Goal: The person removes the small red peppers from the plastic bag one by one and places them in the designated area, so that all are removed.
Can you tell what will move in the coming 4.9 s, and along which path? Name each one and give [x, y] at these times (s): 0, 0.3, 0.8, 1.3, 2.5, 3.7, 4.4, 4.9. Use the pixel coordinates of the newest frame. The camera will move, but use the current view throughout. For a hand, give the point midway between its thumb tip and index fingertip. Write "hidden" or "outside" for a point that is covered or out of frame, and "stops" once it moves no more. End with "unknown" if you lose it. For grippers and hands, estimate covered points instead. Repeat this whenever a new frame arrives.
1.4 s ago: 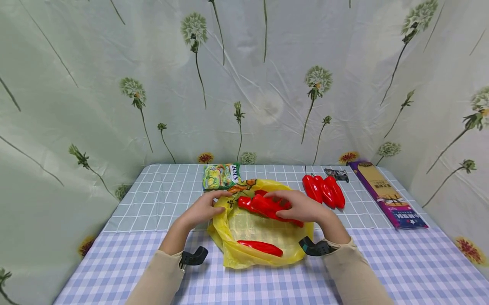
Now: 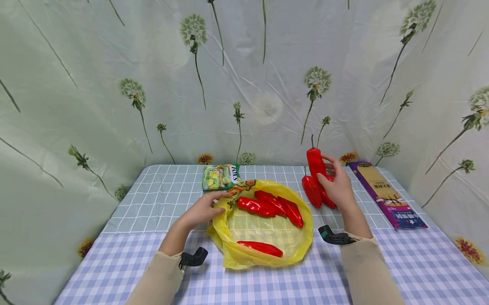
small red pepper: [317, 166] [327, 167] [338, 172] [345, 179] [345, 187] [348, 192] stops
right hand: [320, 164] [331, 165] [343, 171] [350, 179] [349, 190] [322, 169] [278, 198] [259, 228]

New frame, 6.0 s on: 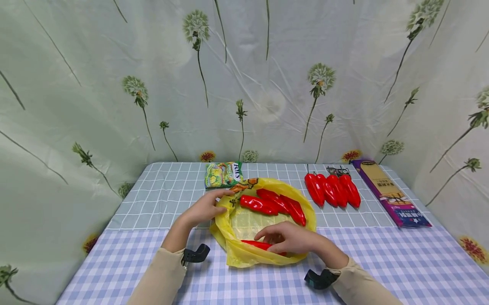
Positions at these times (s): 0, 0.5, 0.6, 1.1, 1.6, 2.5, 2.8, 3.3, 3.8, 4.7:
small red pepper: [262, 246] [261, 247] [261, 247] [266, 248] [271, 247] [305, 216] [318, 216] [326, 223] [328, 226] [325, 230]
right hand: [259, 248] [256, 250] [257, 250] [267, 251] [275, 248] [306, 210] [317, 210] [326, 214] [327, 217] [329, 223]

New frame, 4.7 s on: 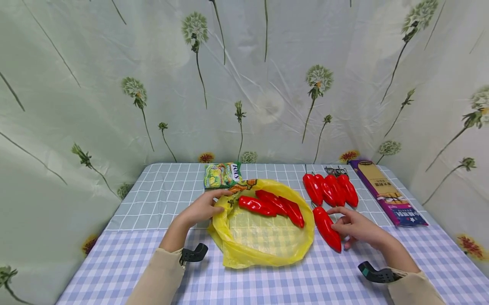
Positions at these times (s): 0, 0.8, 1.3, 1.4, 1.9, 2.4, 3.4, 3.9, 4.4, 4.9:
small red pepper: [257, 206] [257, 206] [257, 206] [257, 206] [252, 208] [251, 212] [251, 218] [253, 223] [256, 224] [265, 225]
right hand: [328, 223] [306, 200] [272, 207] [265, 209] [249, 212] [249, 217] [250, 223] [249, 222] [249, 223] [259, 223]

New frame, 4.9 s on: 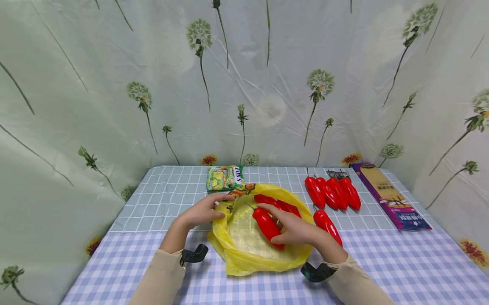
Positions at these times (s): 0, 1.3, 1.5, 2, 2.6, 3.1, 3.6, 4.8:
small red pepper: [267, 227] [315, 200] [321, 199] [335, 209] [343, 226] [342, 230] [341, 231] [337, 229]
right hand: [261, 225] [312, 194] [318, 191] [330, 195] [335, 212] [335, 216] [334, 218] [314, 198]

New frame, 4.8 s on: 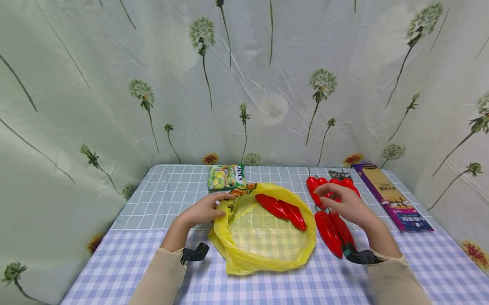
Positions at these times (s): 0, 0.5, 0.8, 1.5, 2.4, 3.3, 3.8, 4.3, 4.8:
small red pepper: [272, 206] [272, 206] [272, 206] [270, 204] [270, 204] [265, 221] [266, 222] [278, 209] [299, 198]
right hand: [316, 198] [293, 200] [280, 201] [271, 202] [268, 209] [265, 224] [264, 223] [271, 205] [293, 196]

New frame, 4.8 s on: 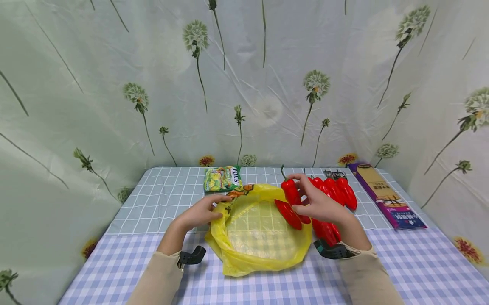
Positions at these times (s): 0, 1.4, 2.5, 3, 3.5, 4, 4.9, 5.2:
small red pepper: [294, 198] [337, 204] [349, 222] [351, 227] stops
right hand: [288, 196] [329, 195] [341, 211] [341, 212] [343, 208] [327, 197] [288, 208] [284, 211]

